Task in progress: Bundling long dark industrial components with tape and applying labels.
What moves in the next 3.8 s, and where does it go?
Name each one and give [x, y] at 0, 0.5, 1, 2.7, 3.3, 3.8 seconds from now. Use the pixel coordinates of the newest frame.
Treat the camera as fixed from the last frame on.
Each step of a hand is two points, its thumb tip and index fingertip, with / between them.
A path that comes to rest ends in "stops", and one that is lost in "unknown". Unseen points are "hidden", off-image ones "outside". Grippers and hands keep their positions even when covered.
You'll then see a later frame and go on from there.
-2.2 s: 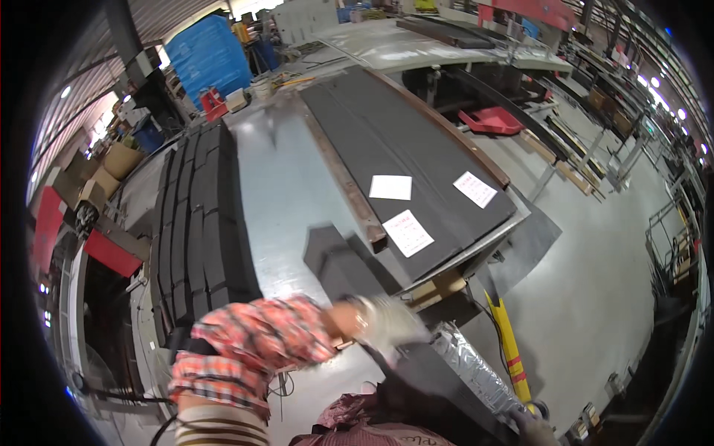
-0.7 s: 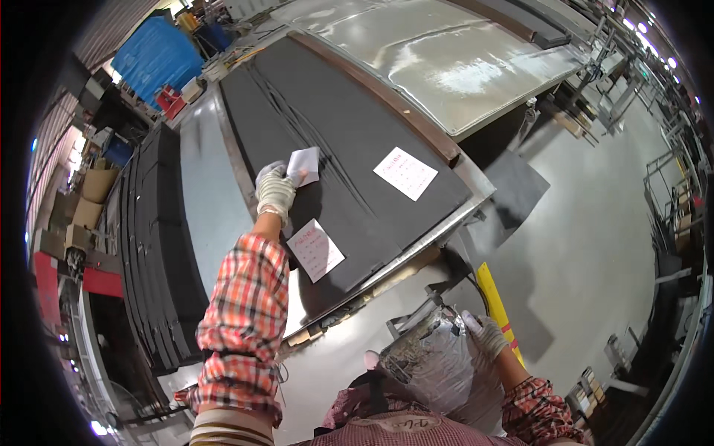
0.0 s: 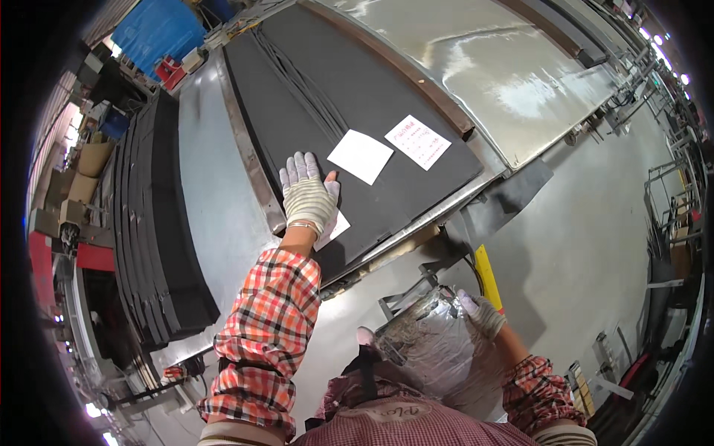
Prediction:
black tape roll: [469, 299] [428, 258] [439, 301] [385, 300] [371, 318] [356, 339]
bundle of long black strips: [277, 139] [286, 168] [303, 209] [325, 232] [335, 232] [322, 279]
white label with red print: [334, 226] [351, 269] [374, 303] [375, 295] [374, 301] [453, 404]
left hand: [332, 183]/[307, 155] [345, 224]/[313, 197] [346, 307]/[347, 303] [401, 304]/[385, 273] [381, 306]/[348, 284] [335, 344]/[325, 343]
right hand: [461, 294]/[458, 307] [424, 256]/[425, 250] [433, 300]/[435, 293] [390, 311]/[376, 278] [392, 292]/[405, 257] [399, 384]/[332, 317]

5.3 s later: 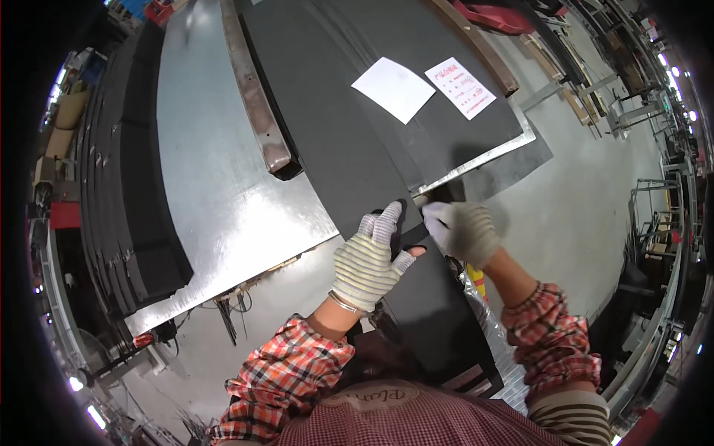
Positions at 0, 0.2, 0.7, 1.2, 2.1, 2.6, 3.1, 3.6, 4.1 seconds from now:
black tape roll: hidden hidden [413, 311] [409, 289] [401, 253] hidden hidden hidden [477, 234]
bundle of long black strips: [363, 195] [379, 206] [379, 206] [379, 206] [394, 262] [417, 252] [428, 278] [426, 295] [427, 296]
rusty square metal bar: [250, 89] [250, 89] [250, 89] [250, 89] [250, 89] [250, 89] [250, 89] [250, 89] [261, 104]
left hand: [417, 254]/[395, 204] [407, 254]/[371, 209] [400, 309]/[375, 295] [373, 257]/[374, 258] [411, 254]/[396, 213] [408, 244]/[385, 220] [381, 238]/[357, 230] [373, 245]/[351, 230] [307, 160]/[286, 137]
right hand: [434, 223]/[433, 216] [440, 216]/[443, 211] [434, 372]/[398, 287] [426, 235]/[413, 236] [400, 272]/[406, 233] [439, 221]/[445, 218] [431, 219]/[444, 212] [426, 228]/[439, 217] [534, 231]/[478, 204]

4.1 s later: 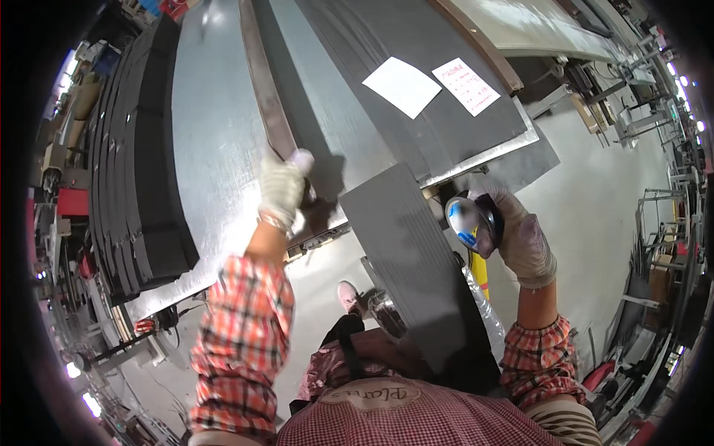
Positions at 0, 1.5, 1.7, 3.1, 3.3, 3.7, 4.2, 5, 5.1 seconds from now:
black tape roll: [474, 223] [318, 240] [405, 216] hidden [504, 353] hidden hidden hidden [500, 67]
bundle of long black strips: [424, 284] [423, 290] [421, 300] [454, 325] [438, 364] [255, 208] [146, 111] stops
rusty square metal bar: [268, 95] [309, 32] [309, 32] [309, 32] [309, 32] [309, 32] [309, 32] [286, 29] [283, 29]
rusty square metal bar: [482, 42] [482, 42] [482, 42] [482, 42] [482, 42] [482, 42] [482, 42] outside outside
left hand: [310, 152]/[290, 130] [331, 242]/[334, 242] [384, 237]/[377, 223] [536, 256]/[535, 223] [441, 354]/[460, 331] [328, 269]/[369, 246] [293, 276]/[296, 230] [316, 83]/[317, 93] [312, 86]/[312, 95]
right hand: [530, 218]/[475, 195] [379, 266]/[407, 199] [384, 270]/[426, 195] [463, 378]/[481, 334] [475, 402]/[489, 356] [400, 367]/[423, 328] [492, 298]/[489, 295] [468, 62]/[486, 65] [460, 60]/[479, 65]

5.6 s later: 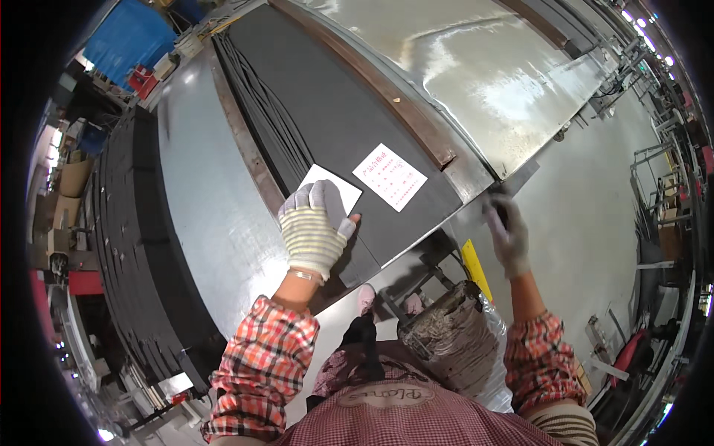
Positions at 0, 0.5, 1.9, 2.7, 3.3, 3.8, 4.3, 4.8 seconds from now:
black tape roll: [499, 212] [470, 274] [469, 287] [463, 267] [457, 282] [451, 297] [400, 309] [360, 317]
bundle of long black strips: [284, 139] [284, 139] [289, 145] [297, 163] [308, 189] [330, 230] [341, 222] [342, 225]
white label with red print: [332, 192] [328, 195] hidden [311, 212] [350, 249] [379, 291] [384, 287] [379, 282]
left hand: [355, 216]/[324, 183] [336, 224]/[321, 216] [343, 195]/[329, 157] [364, 212]/[343, 181] [356, 287]/[349, 280] [383, 329]/[368, 321] [366, 313]/[364, 313] [351, 313]/[362, 304]
right hand: [489, 212]/[494, 203] [453, 285]/[460, 256] [457, 287]/[456, 289] [455, 268]/[457, 256] [403, 276]/[420, 250] [441, 319]/[447, 284] [427, 271]/[425, 266] [382, 323]/[396, 267]

